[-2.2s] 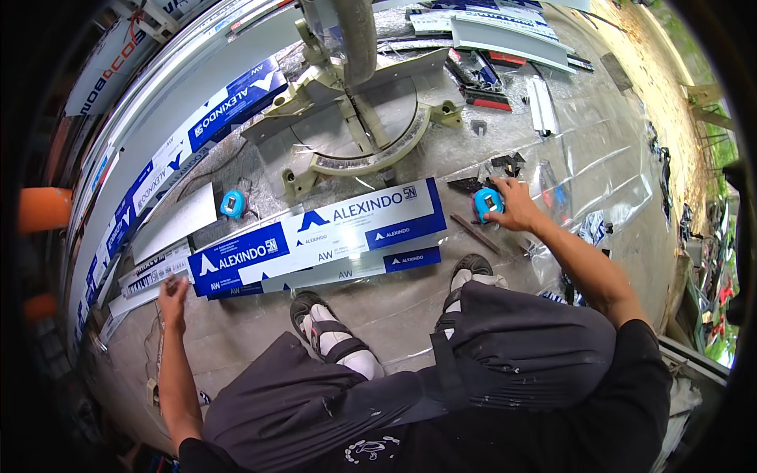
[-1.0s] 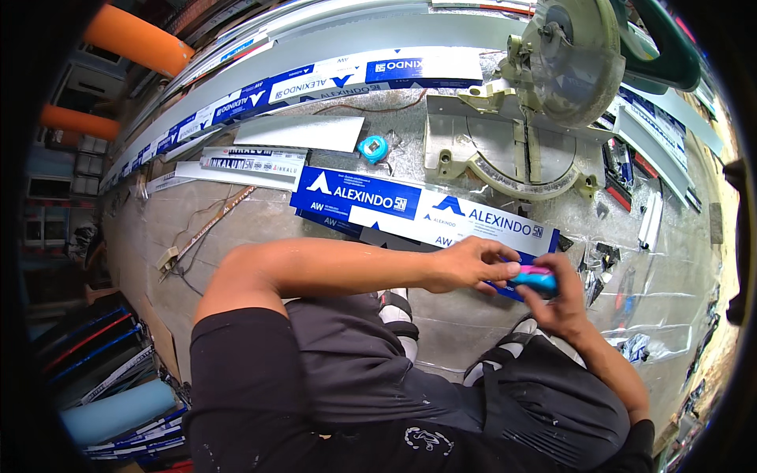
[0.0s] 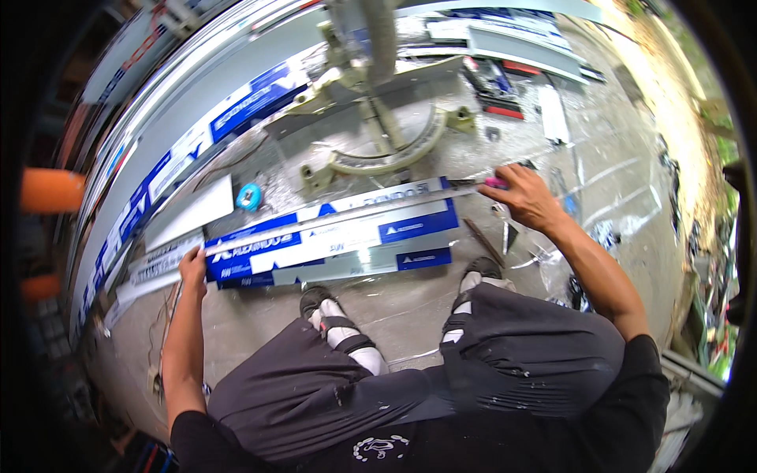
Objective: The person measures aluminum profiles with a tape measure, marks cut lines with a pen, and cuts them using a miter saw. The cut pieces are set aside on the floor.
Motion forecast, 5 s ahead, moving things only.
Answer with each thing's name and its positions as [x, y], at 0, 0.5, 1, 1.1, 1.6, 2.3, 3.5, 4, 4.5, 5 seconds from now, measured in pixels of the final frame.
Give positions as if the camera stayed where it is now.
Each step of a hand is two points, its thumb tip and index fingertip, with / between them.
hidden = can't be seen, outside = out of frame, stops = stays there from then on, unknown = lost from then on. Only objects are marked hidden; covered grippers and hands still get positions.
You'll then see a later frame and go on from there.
blue tape measure with pink button: [498, 182] [492, 180] [492, 177] [492, 177] [493, 177] [495, 182] [534, 190] [542, 200] [548, 189] [548, 189]
blue and white Alexindo aluminum profile: [331, 234] [329, 234] [329, 231] [328, 231] [329, 231] [327, 231] [333, 230] [285, 184] [286, 182] [326, 216]
left hand: [202, 250]/[200, 246] [199, 250]/[199, 248] [199, 251]/[199, 249] [200, 252]/[198, 251] [199, 253]/[197, 250] [200, 251]/[198, 250] [360, 262]/[377, 203] [311, 210]/[321, 151] [309, 212]/[325, 150] [313, 183]/[325, 194]
right hand: [504, 196]/[483, 188] [498, 193]/[480, 187] [497, 190]/[480, 183] [496, 189]/[480, 182] [497, 191]/[479, 183] [498, 198]/[481, 188] [526, 201]/[529, 175] [541, 182]/[551, 172] [546, 133]/[563, 134] [556, 141]/[564, 138]

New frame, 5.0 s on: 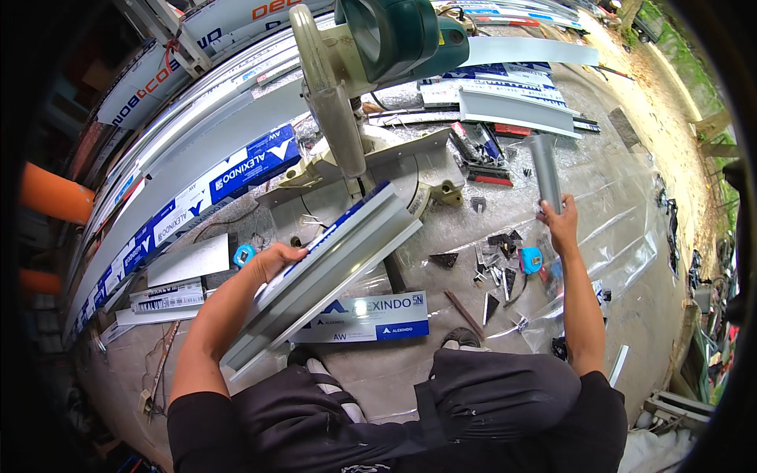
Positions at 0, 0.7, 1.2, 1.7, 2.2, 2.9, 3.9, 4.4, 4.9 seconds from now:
blue and white Alexindo aluminum profile: [317, 277] [329, 302] [332, 303] [330, 305] [328, 304] [326, 301] [296, 278] [272, 222] [274, 222]
short white aluminum offcut: [546, 175] [396, 277] [397, 286] [394, 289] [389, 288] [387, 287] hidden hidden hidden
left hand: [302, 251]/[315, 260] [361, 297]/[347, 298] [372, 296]/[365, 308] [360, 302]/[361, 312] [355, 303]/[350, 312] [357, 302]/[345, 305] [267, 294]/[265, 278] [274, 212]/[259, 217] [294, 205]/[277, 212]
right hand: [543, 206]/[552, 202] [447, 268]/[442, 265] [445, 271]/[439, 241] [437, 277]/[436, 266] [430, 275]/[436, 266] [428, 270]/[442, 261] [386, 229]/[392, 214] [380, 186]/[395, 175] outside

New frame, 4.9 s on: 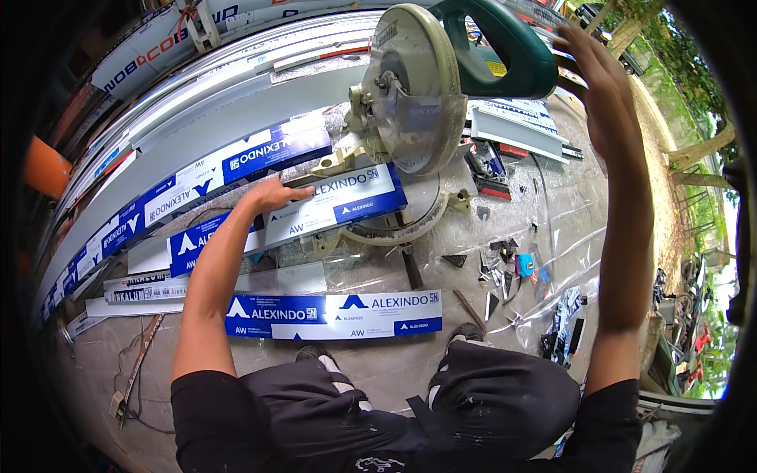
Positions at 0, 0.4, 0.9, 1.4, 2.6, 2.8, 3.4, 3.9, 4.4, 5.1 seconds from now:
miter saw head with green handle: [447, 77] [444, 83] [446, 132] [440, 145] [438, 144] [436, 145] [436, 151] [434, 155] stops
right hand: [575, 33]/[551, 26] outside/[476, 24] [513, 84]/[491, 117] [518, 112]/[490, 143] [516, 113]/[488, 143] [516, 120]/[486, 150] [511, 127]/[480, 154] [505, 134]/[478, 162] [498, 143]/[472, 169] [498, 152]/[477, 183]

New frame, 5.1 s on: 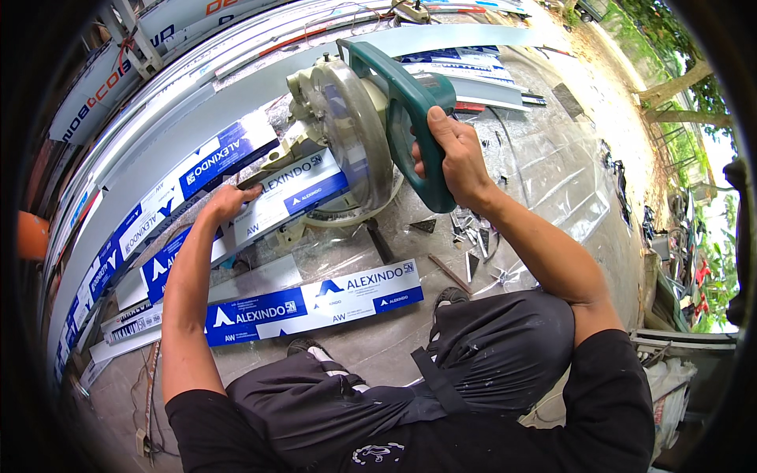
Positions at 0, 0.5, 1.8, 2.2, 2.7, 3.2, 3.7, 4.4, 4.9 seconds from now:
blue and white Alexindo aluminum profile: [241, 222] [242, 222] hidden [239, 219] [241, 219] [235, 270] [302, 312] [321, 313] [309, 311]
short white aluminum offcut: hidden hidden hidden hidden hidden hidden hidden [423, 272] [486, 197]
miter saw head with green handle: [371, 128] [372, 130] [375, 133] [373, 134] [378, 96] [361, 83] stops
right hand: [433, 106]/[421, 143] [435, 113]/[419, 147] [431, 135]/[414, 160] [428, 148]/[414, 172] [414, 34]/[407, 80] [479, 20]/[462, 36] [410, 295]/[416, 280] [433, 282]/[426, 279] [493, 234]/[499, 239]

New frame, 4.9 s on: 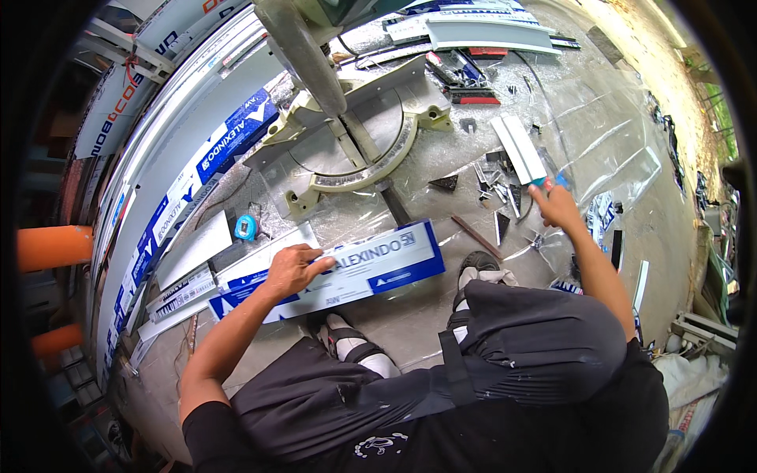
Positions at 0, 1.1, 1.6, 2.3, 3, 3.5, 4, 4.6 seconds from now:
blue tape measure with pink button: [539, 180] [539, 180] [539, 180] [539, 180] [533, 174] [548, 182] [421, 241] [468, 221]
blue and white Alexindo aluminum profile: [328, 278] [330, 278] [331, 280] [330, 280] [332, 282] [333, 271] [305, 283] [331, 273]
left hand: [332, 265]/[321, 258] [222, 288]/[221, 291] [216, 287]/[221, 289] [215, 286]/[218, 289] [216, 286]/[214, 288] [226, 282]/[219, 289] [325, 251]/[329, 234] [221, 273]/[223, 277]
right hand: [527, 191]/[537, 197] [437, 271]/[440, 252] [429, 263]/[434, 235] [426, 265]/[432, 232] [522, 176]/[538, 157] [537, 185]/[548, 176] [430, 255]/[416, 226] [485, 227]/[464, 221]

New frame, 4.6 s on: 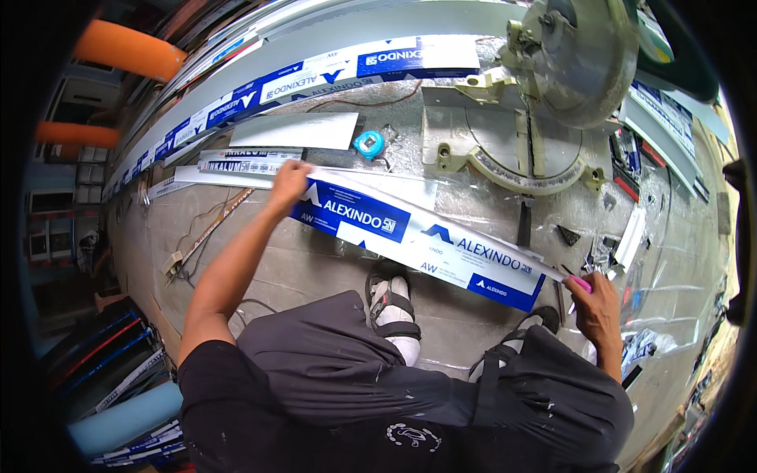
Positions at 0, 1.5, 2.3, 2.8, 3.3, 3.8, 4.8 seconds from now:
blue tape measure with pink button: [582, 285] [553, 284] [565, 282] [572, 279] stops
blue and white Alexindo aluminum profile: [414, 236] [395, 242] [402, 237] [415, 237] [416, 237] [417, 239] [421, 241]
blue and white Alexindo aluminum profile: hidden [412, 216] [419, 214] [434, 218] hidden hidden hidden
left hand: [312, 168]/[309, 172] [279, 166]/[281, 176] [289, 169]/[299, 180] [289, 170]/[299, 181] [291, 172]/[297, 184] [292, 172]/[297, 177] [301, 173]/[308, 182]
right hand: [579, 295]/[569, 279] [558, 298]/[551, 282] [554, 292]/[570, 268] [520, 277]/[538, 259] [519, 274]/[537, 255] [521, 274]/[533, 261] [521, 272]/[533, 260]

